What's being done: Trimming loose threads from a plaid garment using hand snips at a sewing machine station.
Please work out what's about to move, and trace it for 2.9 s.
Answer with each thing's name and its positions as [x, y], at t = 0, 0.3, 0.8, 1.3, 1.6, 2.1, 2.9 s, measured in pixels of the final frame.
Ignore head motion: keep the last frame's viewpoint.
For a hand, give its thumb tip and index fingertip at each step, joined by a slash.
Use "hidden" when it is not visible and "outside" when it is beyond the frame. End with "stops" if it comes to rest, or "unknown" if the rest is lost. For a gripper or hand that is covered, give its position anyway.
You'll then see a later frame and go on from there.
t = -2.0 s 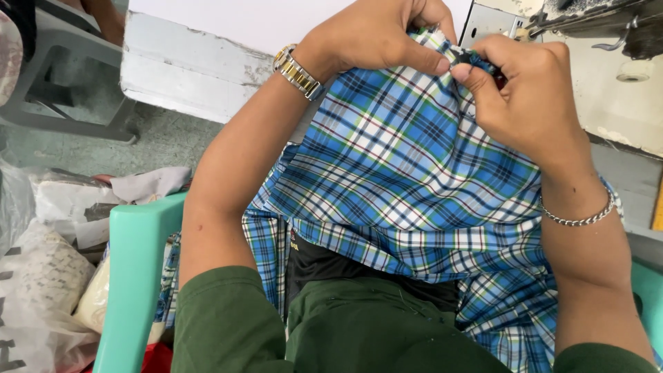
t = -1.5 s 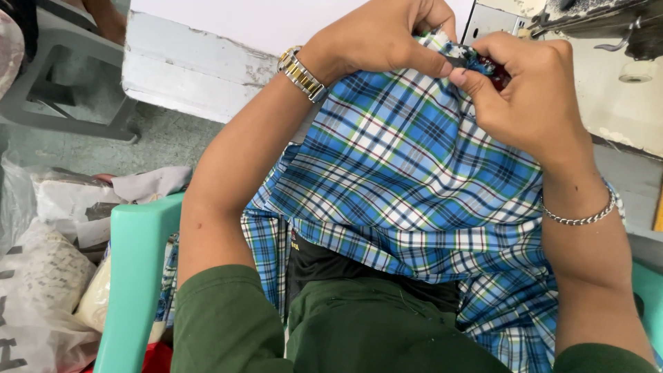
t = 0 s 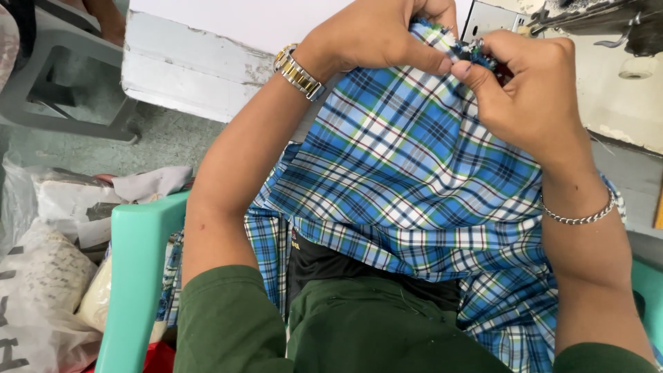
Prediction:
right hand: [455, 60]/[509, 88] [454, 58]/[506, 87] [453, 61]/[499, 88] [458, 62]/[481, 72] [454, 59]/[487, 79] [452, 62]/[476, 79] [453, 62]/[465, 68]

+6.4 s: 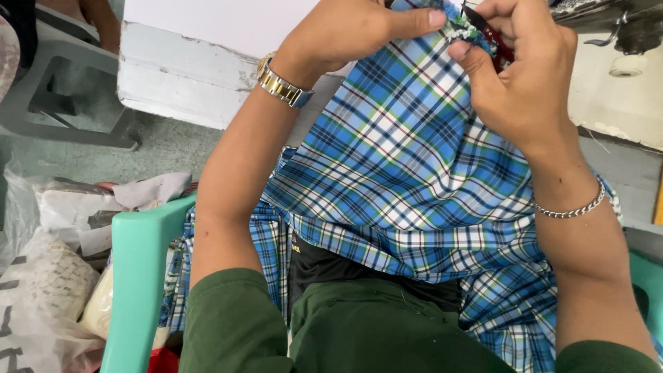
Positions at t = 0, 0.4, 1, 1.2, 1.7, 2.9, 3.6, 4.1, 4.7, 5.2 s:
red thread snips: [495, 41] [497, 39] [509, 45] [510, 43] [494, 17] [494, 33] [488, 14] [487, 16] [489, 11] [489, 6]
right hand: [451, 33]/[480, 16] [455, 36]/[478, 18] [466, 26]/[483, 28] [467, 24]/[480, 24] [461, 22]/[486, 12] [453, 11]/[471, 17] [470, 14]/outside [469, 9]/[452, 3] outside/[470, 11] outside

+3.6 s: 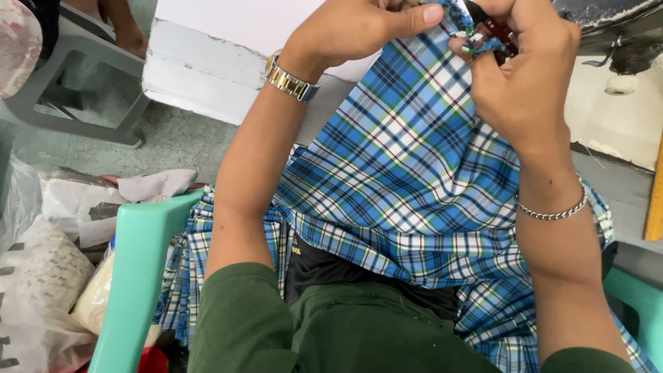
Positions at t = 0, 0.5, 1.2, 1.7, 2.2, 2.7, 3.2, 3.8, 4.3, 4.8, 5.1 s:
blue plaid garment: [425, 171] [425, 171] [423, 167] [422, 169] [422, 171] [422, 177] [425, 183] stops
thin blue fabric scrap: [487, 45] [486, 42] [483, 58] [480, 53] [478, 51] [480, 48] [477, 51] stops
left hand: [441, 14]/[387, 20] [447, 13]/[394, 17] [443, 6]/[432, 5] unknown
right hand: [481, 29]/[466, 10] [480, 24]/[465, 18] [468, 15]/[481, 26] [465, 9]/[478, 16] [466, 11]/[481, 21] [467, 11]/[480, 22] [460, 16]/[480, 13] [464, 17]/[477, 17] [464, 17]/[479, 17] [464, 15]/[479, 24] [457, 18]/[476, 18]

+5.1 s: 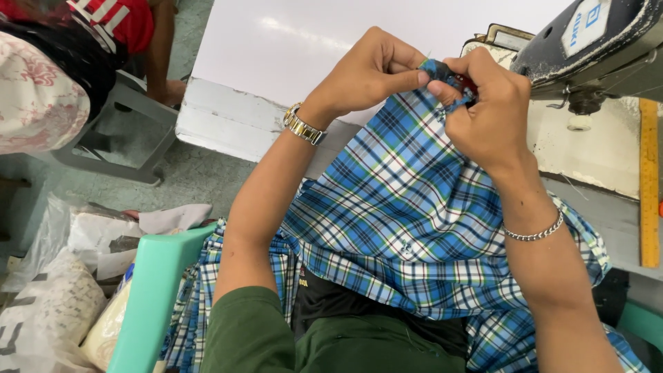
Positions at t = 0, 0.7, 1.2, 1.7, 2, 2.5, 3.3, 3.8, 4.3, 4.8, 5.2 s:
blue plaid garment: [417, 211] [418, 211] [417, 213] [418, 213] [418, 214] [421, 214] [429, 229] [440, 241] [433, 235] stops
red thread snips: [462, 81] [467, 79] [466, 82] [463, 86] [463, 87] [463, 89] [460, 94] [471, 68] [459, 63] [480, 77] [469, 79]
thin blue fabric scrap: [457, 103] [459, 102] [459, 104] [456, 109] [459, 117] [461, 117] [508, 89] [446, 125] [431, 119] [415, 115] [415, 115]
left hand: [435, 78]/[431, 97] [432, 73]/[426, 97] [437, 81]/[421, 97] [435, 81]/[406, 103] [436, 84]/[402, 103] [430, 86]/[392, 97] [376, 128]/[383, 134] [351, 159]/[363, 164] [355, 154]/[368, 159] stops
right hand: [438, 76]/[452, 75] [439, 76]/[455, 73] [438, 78]/[455, 74] [435, 81]/[453, 80] [434, 82]/[452, 79] [436, 80]/[454, 85] [443, 79]/[429, 75] [424, 109]/[468, 34] [415, 103]/[465, 32] [429, 105]/[479, 23] [461, 84]/[445, 61]

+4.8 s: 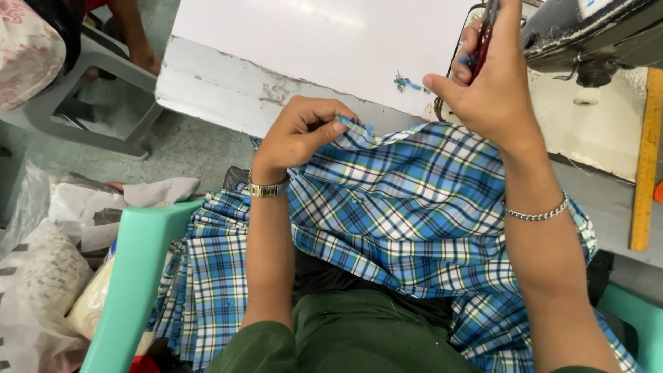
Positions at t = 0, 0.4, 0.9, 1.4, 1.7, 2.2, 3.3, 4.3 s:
blue plaid garment: [418, 209] [423, 207] [423, 204] [416, 206] [409, 197] [431, 210] [440, 224] [437, 220]
red thread snips: [483, 41] [470, 41] [433, 111] [458, 109] [500, 128] [493, 98] [476, 92] [462, 114]
left hand: [346, 123]/[361, 130] [347, 123]/[362, 129] [347, 123]/[364, 129] [349, 124]/[363, 132] [339, 94]/[348, 107] [426, 99]/[429, 98] [433, 112]/[435, 105] [401, 96]/[404, 87]
right hand: [426, 73]/outside [461, 47]/[445, 21] [449, 77]/[441, 66] [466, 116]/[471, 123] [489, 137]/[491, 123] [497, 119]/[472, 104] [444, 87]/[455, 97] [422, 124]/[440, 122]

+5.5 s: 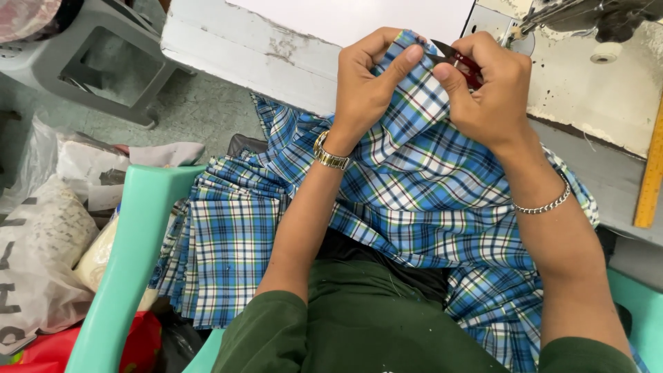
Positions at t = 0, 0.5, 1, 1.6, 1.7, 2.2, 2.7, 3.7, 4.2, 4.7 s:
red thread snips: [465, 65] [467, 68] [465, 70] [466, 68] [466, 69] [465, 75] [471, 79] [472, 80] [468, 77] [470, 85]
left hand: [419, 50]/[424, 46] [427, 61]/[425, 49] [429, 62]/[419, 55] [430, 65]/[431, 55] [430, 65]/[431, 57] [429, 67]/[420, 81] [435, 72]/[436, 83] [430, 70]/[406, 97] [432, 74]/[407, 98] [436, 79]/[408, 102]
right hand: [436, 67]/[452, 65] [442, 62]/[453, 74] [436, 67]/[452, 77] [438, 70]/[454, 78] [438, 68]/[453, 79] [437, 71]/[446, 80] [438, 71]/[443, 86] stops

